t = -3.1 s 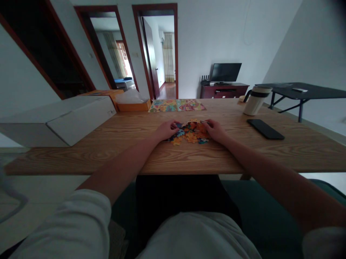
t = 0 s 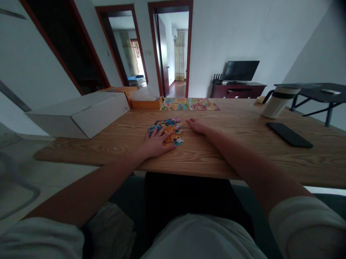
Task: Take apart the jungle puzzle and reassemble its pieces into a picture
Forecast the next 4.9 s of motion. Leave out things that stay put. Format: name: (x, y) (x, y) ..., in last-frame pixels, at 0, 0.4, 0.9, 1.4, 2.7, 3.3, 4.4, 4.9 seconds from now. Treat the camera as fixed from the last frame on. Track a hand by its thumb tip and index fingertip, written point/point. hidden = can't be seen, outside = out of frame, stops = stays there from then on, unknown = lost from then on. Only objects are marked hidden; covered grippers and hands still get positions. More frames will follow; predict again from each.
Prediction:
pink and purple puzzle piece: hidden hidden (177, 117) (214, 128) (210, 131) stops
teal and pink puzzle piece: hidden hidden hidden hidden hidden hidden (175, 124) (189, 124)
dark blue-green puzzle piece: hidden hidden hidden (174, 124) (165, 109) (154, 107) hidden hidden
left hand: (176, 145)/(172, 132) (166, 138)/(163, 131) (162, 137)/(160, 130) (174, 132)/(175, 121) (168, 114)/(167, 105) (160, 108)/(157, 105) (177, 133)/(177, 126) (189, 126)/(191, 124)
right hand: (184, 120)/(185, 123) (182, 119)/(184, 120) (176, 122)/(176, 112) (214, 130)/(208, 127) (213, 133)/(206, 129) (214, 132)/(207, 129) (211, 135)/(206, 129) (209, 137)/(205, 130)

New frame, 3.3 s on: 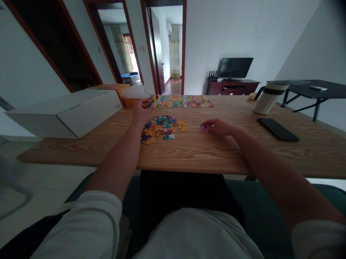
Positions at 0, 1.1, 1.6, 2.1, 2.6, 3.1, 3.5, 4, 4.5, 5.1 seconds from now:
teal and pink puzzle piece: hidden (168, 121) (182, 121) (191, 134) (192, 135) (191, 134) (194, 137) stops
left hand: (153, 106)/(150, 103) (171, 131)/(171, 124) (183, 123)/(184, 122) (193, 142)/(195, 132) (192, 137)/(193, 130) (194, 141)/(196, 132) (196, 144)/(199, 133) (198, 142)/(197, 134) (200, 141)/(198, 134) (196, 140)/(196, 130)
right hand: (207, 129)/(201, 126) (204, 132)/(200, 126) (202, 134)/(199, 127) (204, 137)/(199, 129) (205, 136)/(199, 128) (205, 134)/(200, 127) (204, 133)/(200, 127) (204, 133)/(201, 125) (204, 132)/(201, 126) (205, 137)/(202, 132)

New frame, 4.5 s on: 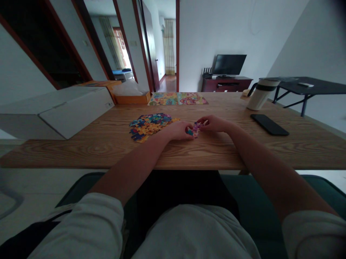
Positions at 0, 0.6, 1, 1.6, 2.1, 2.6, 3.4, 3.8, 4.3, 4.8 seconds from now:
pink and purple puzzle piece: (197, 126) (197, 131) (197, 131) (197, 126) (196, 129) (195, 131) (198, 129) (198, 131) (195, 132) (194, 133)
teal and pink puzzle piece: (192, 133) (190, 133) (189, 136) (191, 143) (194, 145) (193, 144) (193, 142) (195, 140) stops
left hand: (195, 139)/(193, 132) (191, 137)/(191, 127) (190, 142)/(191, 133) (192, 151)/(194, 138) (190, 152)/(195, 140) (189, 138)/(190, 131) (192, 150)/(193, 138) (195, 146)/(194, 134) stops
right hand: (199, 129)/(196, 124) (200, 135)/(197, 129) (202, 136)/(201, 130) (198, 128)/(201, 125) (196, 128)/(198, 126) (196, 126)/(195, 126) (198, 126)/(202, 126) (198, 129)/(200, 128) (197, 130)/(198, 130) (195, 134)/(195, 131)

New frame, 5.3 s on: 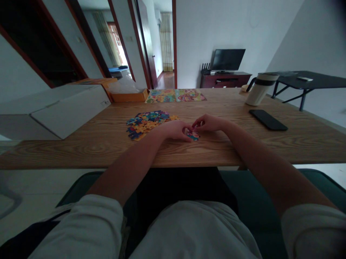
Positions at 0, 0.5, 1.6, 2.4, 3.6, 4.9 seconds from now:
dark purple puzzle piece: hidden hidden hidden (165, 117) (203, 133) (205, 135)
right hand: (193, 132)/(191, 130) (192, 133)/(191, 131) (201, 120)/(200, 120) (199, 121)/(198, 121) (200, 129)/(199, 131) (202, 137)/(207, 134)

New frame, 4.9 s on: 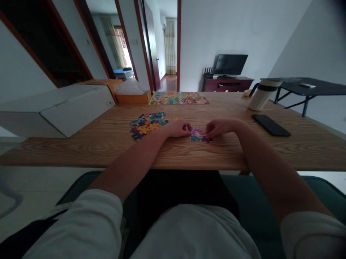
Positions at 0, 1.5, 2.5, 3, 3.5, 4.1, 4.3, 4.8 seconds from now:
dark multicolored puzzle piece: hidden hidden (154, 110) (152, 106) (149, 109) (148, 105) (143, 108) hidden
left hand: (191, 135)/(190, 132) (149, 112)/(142, 107) (159, 117)/(157, 106) (161, 113)/(157, 104) (153, 101)/(148, 101) (153, 99)/(151, 97) (148, 104)/(145, 101) (159, 128)/(160, 120)
right hand: (204, 140)/(210, 137) (207, 129)/(210, 129) stops

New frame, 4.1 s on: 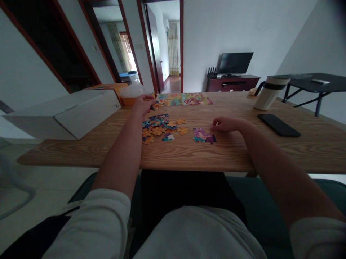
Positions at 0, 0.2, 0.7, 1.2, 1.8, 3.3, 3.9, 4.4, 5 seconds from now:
green patterned puzzle piece: hidden hidden hidden hidden (157, 122) (191, 122) (195, 121) stops
left hand: (156, 101)/(154, 99) (152, 105)/(149, 103) (163, 129)/(163, 122) (165, 131)/(165, 122) (162, 130)/(162, 121) (185, 128)/(193, 117) (185, 128)/(188, 122) (186, 128)/(192, 123) (185, 128)/(193, 124)
right hand: (211, 129)/(213, 129) (211, 129)/(213, 129) (209, 129)/(212, 129) (209, 129)/(212, 129) (209, 130)/(212, 129) (193, 120)/(196, 122) (193, 124)/(197, 124) (194, 127)/(196, 128) (197, 127)/(197, 128)

